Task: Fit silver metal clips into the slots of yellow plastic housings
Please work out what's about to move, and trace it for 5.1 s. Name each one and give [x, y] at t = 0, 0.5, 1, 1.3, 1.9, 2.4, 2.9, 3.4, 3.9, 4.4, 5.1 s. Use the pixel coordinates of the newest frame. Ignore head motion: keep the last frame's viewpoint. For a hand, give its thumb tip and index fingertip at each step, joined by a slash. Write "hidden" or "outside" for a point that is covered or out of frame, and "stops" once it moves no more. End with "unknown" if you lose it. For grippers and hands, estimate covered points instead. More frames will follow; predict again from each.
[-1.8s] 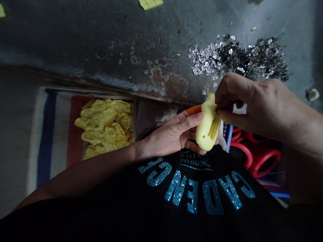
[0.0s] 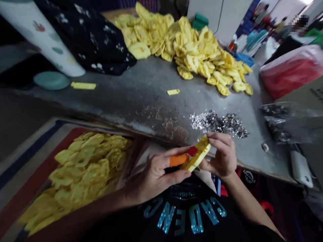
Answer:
yellow plastic housing: [223, 89] [223, 86] [226, 92] [208, 136] [188, 147] [188, 156] [196, 163] [195, 169] stops
small silver metal clip: hidden hidden hidden hidden [235, 146] [238, 150] [236, 151] [208, 152] [208, 154] stops
right hand: [199, 155]/[210, 141] [215, 84]/[219, 87] [230, 95]/[229, 101] [223, 147]/[209, 151] [237, 149]/[233, 148] [242, 154]/[241, 154] [235, 153]/[234, 151] [211, 157]/[208, 153] [211, 161]/[207, 156] [211, 162]/[206, 156] [212, 162]/[206, 153]

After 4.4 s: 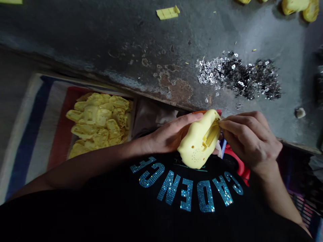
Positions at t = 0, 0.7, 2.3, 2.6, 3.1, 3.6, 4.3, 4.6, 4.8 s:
yellow plastic housing: [200, 140] [199, 138] [190, 99] [192, 99] [205, 119] [200, 128] [201, 125] [206, 125] [208, 128]
small silver metal clip: [218, 122] [217, 121] [207, 121] [194, 117] hidden hidden hidden hidden hidden
small silver metal clip: hidden hidden [242, 104] [236, 103] [223, 117] [213, 120] [213, 119] [216, 123] [217, 126]
left hand: [209, 110]/[222, 114] [208, 111]/[222, 111] [198, 132]/[206, 92] [185, 90]/[205, 90] [202, 100]/[218, 119] [197, 105]/[219, 122] [200, 105]/[218, 119] [211, 121]/[212, 106] [212, 127]/[213, 109]
right hand: [220, 130]/[215, 123] [222, 130]/[217, 118] [240, 109]/[237, 108] [239, 105]/[239, 104] [221, 123]/[222, 118] [218, 126]/[211, 123] [218, 126]/[211, 122] [216, 125]/[220, 103] [216, 129]/[219, 106]

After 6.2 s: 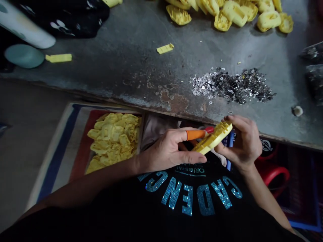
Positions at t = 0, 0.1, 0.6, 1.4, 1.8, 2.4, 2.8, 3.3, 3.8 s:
yellow plastic housing: [212, 138] [212, 136] [164, 109] [175, 113] [186, 128] [189, 131] [188, 129] [189, 129] [190, 133]
small silver metal clip: hidden hidden [202, 109] [202, 121] [193, 118] [196, 121] [195, 122] [193, 120] [195, 123]
left hand: [205, 161]/[211, 131] [204, 160]/[211, 133] [148, 108]/[175, 102] [163, 112]/[181, 108] [174, 118]/[196, 117] [181, 121]/[199, 123] [182, 122]/[200, 113] [180, 119]/[204, 121] [178, 120]/[203, 119]
right hand: [214, 134]/[226, 116] [213, 134]/[226, 116] [206, 111]/[203, 110] [204, 122]/[204, 121] [199, 123]/[196, 122] [200, 120]/[202, 122] [199, 120]/[198, 125] [202, 125]/[192, 121] [207, 126]/[195, 122]

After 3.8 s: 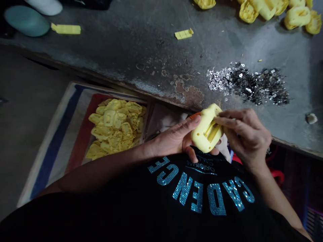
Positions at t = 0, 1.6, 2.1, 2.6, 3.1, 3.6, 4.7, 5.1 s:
yellow plastic housing: [207, 128] [234, 114] hidden hidden hidden hidden hidden hidden
yellow plastic housing: [204, 3] [204, 3] [204, 3] [197, 12] [195, 114] [188, 125] [189, 125] [200, 127]
small silver metal clip: hidden hidden hidden hidden hidden hidden [266, 120] [253, 115]
left hand: [201, 113]/[218, 116] [224, 141]/[227, 115] unknown
right hand: [225, 123]/[216, 117] [235, 113]/[272, 87] [199, 4]/[205, 10] outside/[208, 16] [222, 135]/[217, 125] [253, 108]/[254, 102] [265, 123]/[263, 120] [255, 118]/[254, 118]

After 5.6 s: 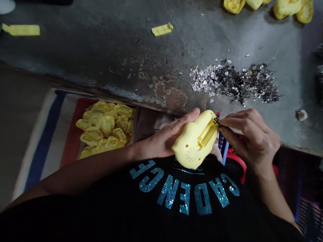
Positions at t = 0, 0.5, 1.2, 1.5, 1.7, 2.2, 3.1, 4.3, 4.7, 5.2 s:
yellow plastic housing: [193, 136] [198, 142] [199, 142] [199, 142] [199, 143] [209, 135] [183, 119] [200, 132] stops
small silver metal clip: hidden hidden hidden hidden hidden hidden [233, 113] [207, 126] [208, 124] [210, 127]
right hand: [219, 128]/[215, 124] [218, 133]/[210, 127] [220, 136]/[216, 127] [222, 136]/[217, 129] [225, 133]/[221, 127] [218, 131]/[221, 125] [227, 122]/[226, 117] [211, 134]/[203, 130] [219, 131]/[208, 127] [219, 135]/[213, 126]

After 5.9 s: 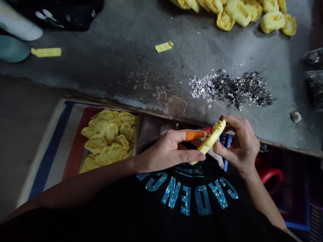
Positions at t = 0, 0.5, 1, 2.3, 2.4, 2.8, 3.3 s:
yellow plastic housing: [210, 139] [177, 114] [177, 111] [183, 124] [185, 127] [190, 138] [192, 140]
small silver metal clip: hidden [210, 105] [208, 110] [204, 129] [207, 128] [199, 128] [199, 131]
left hand: [208, 159]/[212, 133] [168, 122]/[179, 104] [169, 114]/[179, 105] [175, 119]/[189, 113] [176, 120]/[192, 117] [183, 124]/[203, 129] [187, 132]/[204, 126]
right hand: [209, 138]/[220, 118] [215, 108]/[211, 106] [211, 111]/[209, 110] [204, 129]/[206, 131] [204, 131]/[209, 131] [200, 128]/[201, 127] [202, 130]/[204, 131]

